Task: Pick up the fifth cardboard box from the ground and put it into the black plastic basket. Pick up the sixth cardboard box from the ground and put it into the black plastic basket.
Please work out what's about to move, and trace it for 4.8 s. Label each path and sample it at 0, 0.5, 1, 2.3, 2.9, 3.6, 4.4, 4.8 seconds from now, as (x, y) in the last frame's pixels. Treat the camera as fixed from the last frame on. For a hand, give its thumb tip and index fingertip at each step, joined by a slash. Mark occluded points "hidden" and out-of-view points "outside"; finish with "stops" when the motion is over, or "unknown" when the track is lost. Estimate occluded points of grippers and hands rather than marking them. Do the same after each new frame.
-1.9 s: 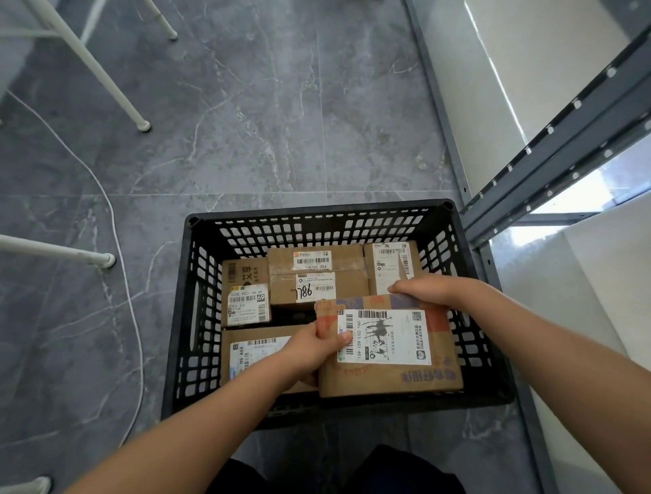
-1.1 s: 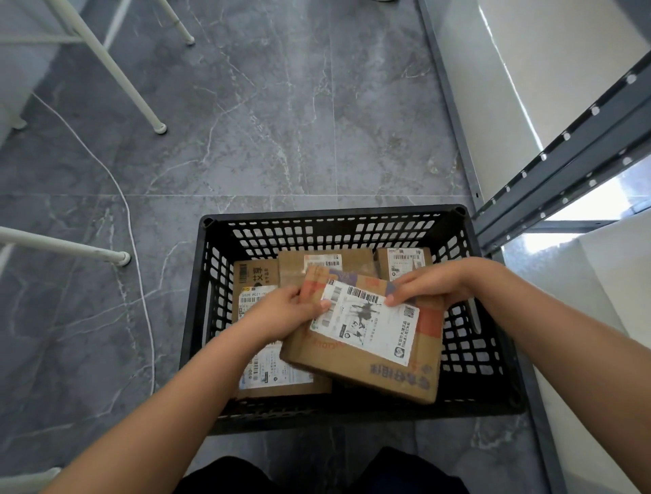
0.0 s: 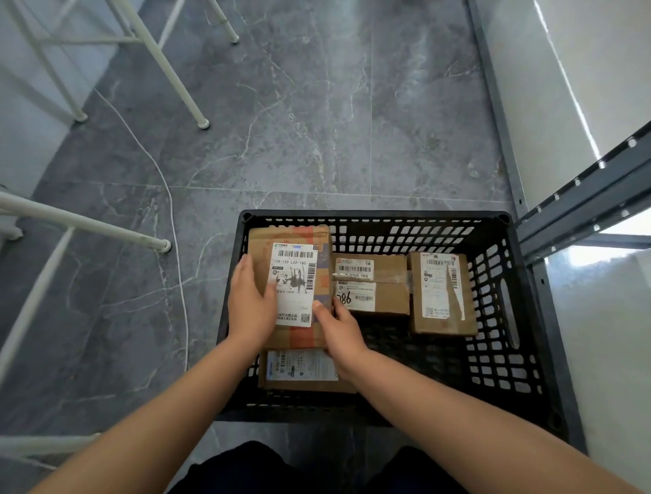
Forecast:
flat cardboard box with orange and purple tape: (290, 285) (291, 283) (284, 273) hidden hidden hidden hidden hidden
left hand: (270, 279)/(244, 252) (261, 295)/(249, 266) (283, 245)/(262, 215) unknown
right hand: (313, 301)/(318, 291) (323, 298)/(318, 299) (356, 253)/(374, 246) unknown

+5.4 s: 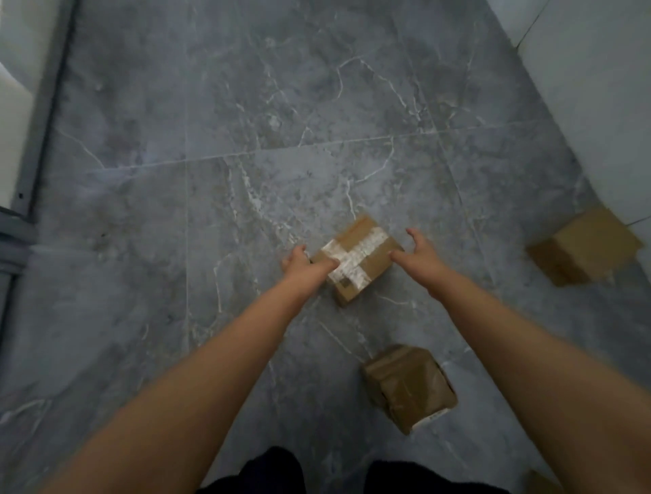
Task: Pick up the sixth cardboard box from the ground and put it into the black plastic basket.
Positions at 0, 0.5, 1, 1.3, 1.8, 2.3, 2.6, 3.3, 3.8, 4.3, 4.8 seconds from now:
cardboard box with crossed white tape: (357, 258) (373, 213) hidden hidden hidden hidden hidden hidden hidden hidden hidden
left hand: (337, 257)/(305, 244) (367, 222)/(326, 196) unknown
right hand: (387, 250)/(405, 226) (412, 215)/(426, 205) unknown

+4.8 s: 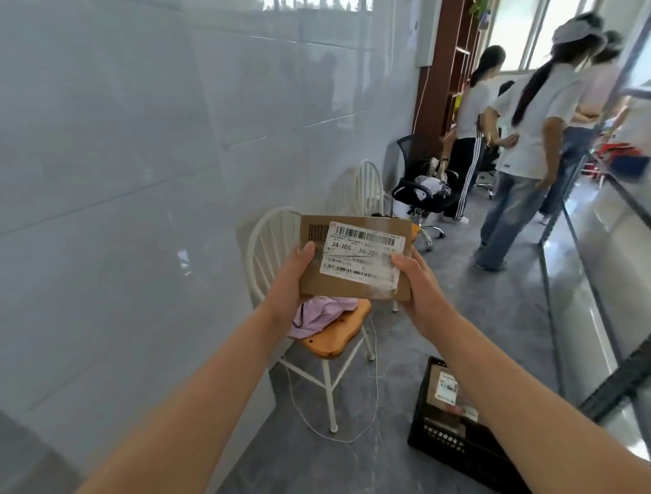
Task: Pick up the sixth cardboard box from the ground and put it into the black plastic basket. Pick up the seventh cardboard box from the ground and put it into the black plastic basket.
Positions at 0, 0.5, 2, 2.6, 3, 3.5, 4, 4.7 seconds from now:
cardboard box with crossed white tape: (356, 257) (450, 202) (512, 356) (498, 449) (488, 456) (490, 446) (532, 360) hidden
left hand: (316, 250)/(335, 252) (419, 204)/(432, 208) (498, 343)/(485, 342) (485, 434)/(474, 429) (478, 440)/(469, 432) (481, 432)/(473, 420) (558, 320)/(555, 317) outside
right hand: (385, 259)/(384, 239) (481, 222)/(481, 215) (530, 364)/(522, 366) (510, 449)/(503, 455) (499, 456)/(510, 460) (502, 444)/(508, 453) (567, 327)/(568, 325) outside

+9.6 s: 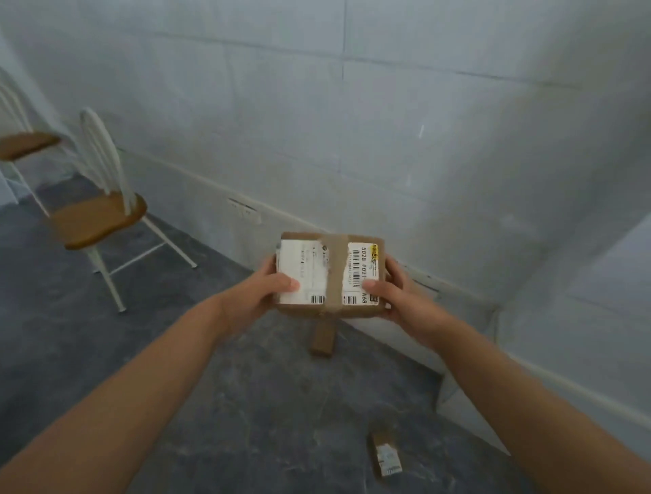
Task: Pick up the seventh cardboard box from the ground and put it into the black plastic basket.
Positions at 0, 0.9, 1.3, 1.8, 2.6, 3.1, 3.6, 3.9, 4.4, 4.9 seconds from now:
small cardboard box with yellow-marked label: (331, 275) outside hidden hidden hidden hidden hidden outside outside hidden
left hand: (302, 292)/(302, 252) outside unknown
right hand: (358, 292)/(360, 255) outside unknown

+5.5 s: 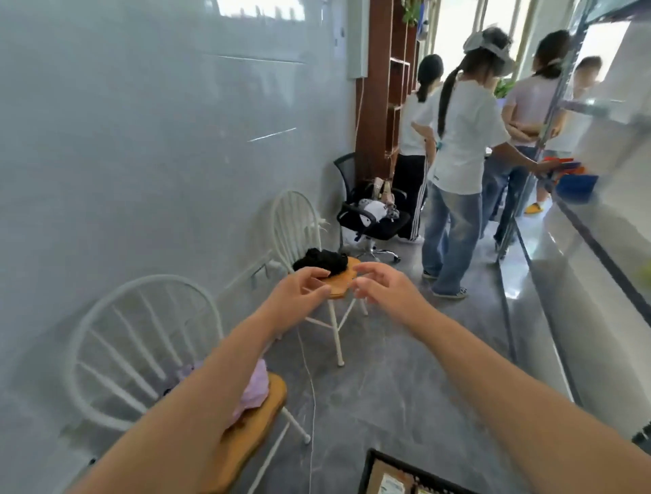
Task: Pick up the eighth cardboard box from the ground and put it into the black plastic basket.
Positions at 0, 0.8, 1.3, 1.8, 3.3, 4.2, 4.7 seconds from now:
small cardboard box with label marked 7917: hidden outside outside outside hidden outside (219, 488)

